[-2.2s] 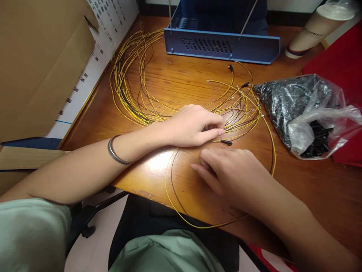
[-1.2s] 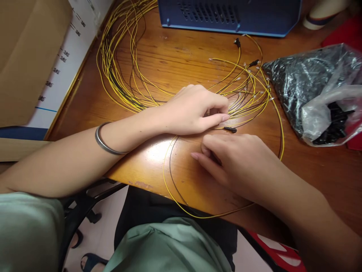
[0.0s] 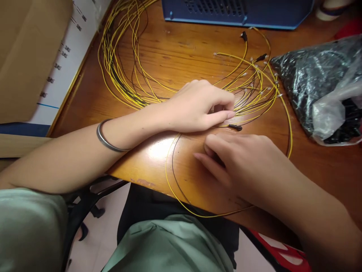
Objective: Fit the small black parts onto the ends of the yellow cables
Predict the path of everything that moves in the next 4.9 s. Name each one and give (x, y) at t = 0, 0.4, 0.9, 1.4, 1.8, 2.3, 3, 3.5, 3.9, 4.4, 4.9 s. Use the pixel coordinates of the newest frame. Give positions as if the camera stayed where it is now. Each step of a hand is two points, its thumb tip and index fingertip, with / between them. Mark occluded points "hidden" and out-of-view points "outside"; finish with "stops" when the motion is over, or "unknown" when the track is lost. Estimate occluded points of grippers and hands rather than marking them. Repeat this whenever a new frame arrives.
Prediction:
right hand: (205, 152)/(216, 160) (203, 153)/(216, 159) (201, 148)/(215, 156) (200, 147)/(215, 156) (202, 146)/(214, 154) (200, 146)/(214, 155) (200, 146)/(212, 155) (201, 150)/(214, 158) (202, 156)/(213, 162) stops

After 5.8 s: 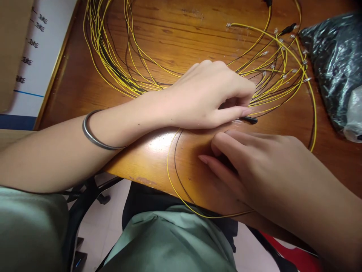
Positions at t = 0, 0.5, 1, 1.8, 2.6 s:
right hand: (213, 153)/(226, 163) (209, 150)/(225, 160) (201, 148)/(218, 154) (197, 148)/(212, 150) (196, 150)/(210, 150)

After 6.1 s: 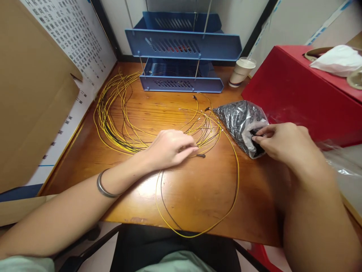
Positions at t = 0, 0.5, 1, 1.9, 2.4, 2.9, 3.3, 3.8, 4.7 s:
small black sleeve part: (201, 156) (201, 156) (201, 156) (209, 134) (206, 138) (201, 139) (200, 140) (199, 141) (196, 142)
right hand: (255, 138)/(256, 139) (255, 141)/(254, 140) (204, 158)/(209, 156) (210, 138)/(206, 136) (206, 136)/(206, 136) (205, 139)/(202, 137) (204, 140)/(201, 137) (204, 141)/(200, 138) (201, 143)/(196, 141)

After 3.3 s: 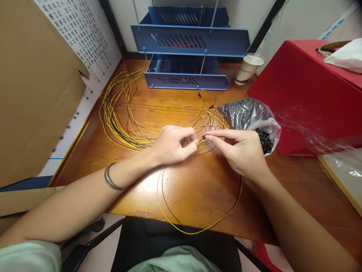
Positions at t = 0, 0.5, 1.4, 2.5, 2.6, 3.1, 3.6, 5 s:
left hand: (196, 143)/(192, 148) (197, 144)/(193, 149) (198, 144)/(194, 149) (204, 138)/(198, 146) (204, 137)/(199, 144) (204, 138)/(199, 145) (204, 139)/(198, 146) (201, 143)/(199, 149)

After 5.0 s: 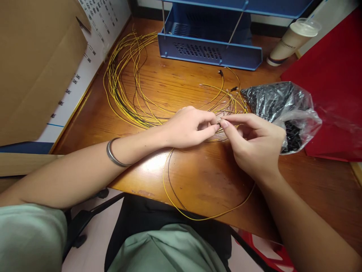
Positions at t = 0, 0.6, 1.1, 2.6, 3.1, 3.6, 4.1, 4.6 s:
small black sleeve part: (219, 122) (218, 123) (217, 126) (216, 128) hidden hidden hidden (217, 131)
thin yellow cable: (218, 125) (217, 127) (217, 129) (216, 132) stops
left hand: (218, 129)/(214, 135) (217, 130)/(210, 138) (217, 132)/(208, 138) (216, 134)/(209, 140) (215, 135)/(208, 141) (215, 136)/(206, 141) (215, 136)/(205, 142) (214, 134)/(205, 138)
right hand: (224, 123)/(220, 121) (222, 124)/(219, 123) (221, 126)/(218, 127) (220, 129)/(218, 129) (217, 131)/(218, 131) (215, 132)/(218, 132) (216, 132)/(218, 136) (219, 135)/(216, 131)

